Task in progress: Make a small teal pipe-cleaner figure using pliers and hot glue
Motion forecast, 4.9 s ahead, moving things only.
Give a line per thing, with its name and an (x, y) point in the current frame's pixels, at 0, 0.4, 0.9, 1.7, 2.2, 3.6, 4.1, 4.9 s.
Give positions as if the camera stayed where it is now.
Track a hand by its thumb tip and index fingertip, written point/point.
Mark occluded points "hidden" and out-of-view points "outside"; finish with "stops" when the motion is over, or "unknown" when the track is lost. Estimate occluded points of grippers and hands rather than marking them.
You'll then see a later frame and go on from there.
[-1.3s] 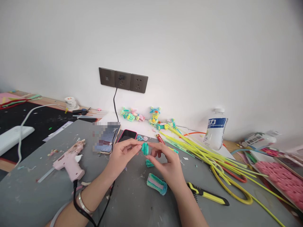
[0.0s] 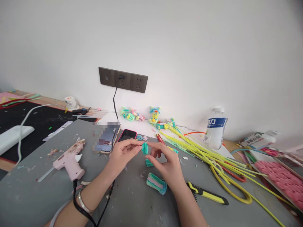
left hand: (142, 146)/(144, 144) (142, 146)/(145, 144) (142, 147)/(145, 144) (142, 146)/(145, 144) (140, 145)/(140, 138) (142, 147)/(143, 142) stops

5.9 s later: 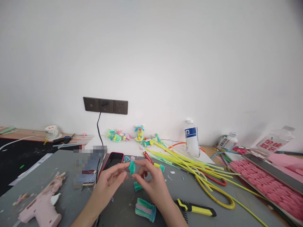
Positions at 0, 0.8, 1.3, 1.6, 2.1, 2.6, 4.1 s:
small teal pipe-cleaner piece: (132, 167) (132, 167) (132, 167) (132, 167) (129, 169) (129, 171) (126, 188)
left hand: (125, 170)/(130, 164) (125, 170)/(129, 164) (125, 171)/(129, 164) (125, 171)/(129, 164) (128, 170)/(129, 169) (127, 170)/(127, 171) (129, 175)/(129, 174)
right hand: (133, 172)/(133, 164) (133, 173)/(132, 165) (134, 173)/(132, 165) (133, 173)/(132, 164) (133, 175)/(130, 170) (133, 176)/(132, 172) (172, 147)/(166, 151)

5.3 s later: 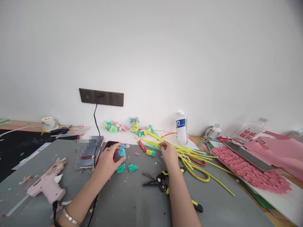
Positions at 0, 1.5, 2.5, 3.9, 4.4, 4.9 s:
larger teal, pink and yellow pipe-cleaner body: (121, 153) (130, 162) stops
black and yellow pliers: (163, 182) (163, 182) (181, 175) hidden hidden (149, 194)
short pale yellow pipe-cleaner piece: hidden (128, 153) (131, 157) (128, 161) (129, 165) (130, 166)
left hand: (122, 156)/(121, 144) (125, 154)/(125, 156) (128, 158)/(127, 160) (125, 164)/(124, 167) (126, 166)/(126, 170) (127, 167)/(127, 170)
right hand: (163, 146)/(159, 146) (155, 167)/(156, 166) (179, 184)/(180, 183) unknown

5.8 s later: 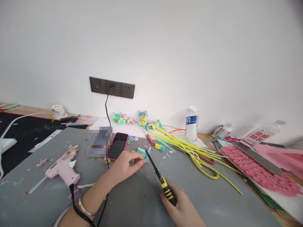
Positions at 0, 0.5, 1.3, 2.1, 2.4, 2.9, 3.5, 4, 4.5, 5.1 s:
black and yellow pliers: (163, 183) (183, 166) (179, 159) stops
short pale yellow pipe-cleaner piece: (142, 156) (141, 152) (138, 146) (139, 149) (140, 151) (143, 156) (138, 150) (141, 157) (147, 147) (140, 152)
left hand: (145, 160)/(146, 167) (140, 152)/(140, 154) (135, 144)/(137, 147) (138, 151)/(138, 152) (139, 152)/(138, 154) (141, 154)/(140, 157) (140, 148)/(138, 155) (143, 156)/(141, 163) (137, 145)/(138, 151) (141, 151)/(140, 155)
right hand: (161, 191)/(160, 193) (180, 170)/(182, 159) (140, 143)/(141, 146) (140, 146)/(140, 150) (141, 147)/(141, 152) (142, 153)/(143, 155) (140, 151)/(141, 154) (141, 158)/(140, 157) (148, 146)/(147, 148) (140, 151)/(140, 154)

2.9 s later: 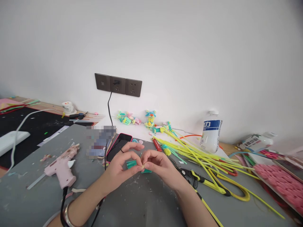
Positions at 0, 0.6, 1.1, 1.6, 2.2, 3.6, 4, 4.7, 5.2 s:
short pale yellow pipe-cleaner piece: (143, 167) (139, 159) (141, 169) (149, 157) (140, 161) hidden hidden (148, 148) (147, 148)
left hand: (142, 164)/(140, 167) (140, 157)/(138, 164) (143, 168)/(141, 176) (138, 153)/(139, 159) (142, 161)/(141, 165) (144, 169)/(144, 173) (145, 183)/(147, 184) (142, 167)/(142, 170) (143, 164)/(137, 168)
right hand: (143, 163)/(144, 166) (140, 160)/(141, 164) (140, 170)/(140, 169) (151, 155)/(150, 157) (140, 161)/(140, 164) (157, 152)/(156, 155) (157, 149)/(156, 151) (152, 148)/(150, 150) (151, 148)/(149, 150)

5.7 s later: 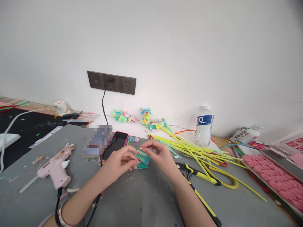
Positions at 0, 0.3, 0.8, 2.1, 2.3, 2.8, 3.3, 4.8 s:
short pale yellow pipe-cleaner piece: (141, 148) (137, 153) (137, 157) (135, 156) (134, 155) (134, 156) (137, 154) hidden
left hand: (138, 159)/(137, 155) (136, 153)/(136, 158) (137, 158)/(134, 164) (136, 156)/(134, 162) (135, 153)/(132, 161) (135, 155)/(131, 162) (134, 151)/(131, 159) (128, 144)/(127, 159)
right hand: (143, 147)/(141, 149) (139, 153)/(137, 152) (137, 156)/(136, 159) (136, 154)/(135, 157) (136, 155)/(135, 155) (133, 159)/(133, 157) (138, 154)/(138, 157) (139, 151)/(138, 151)

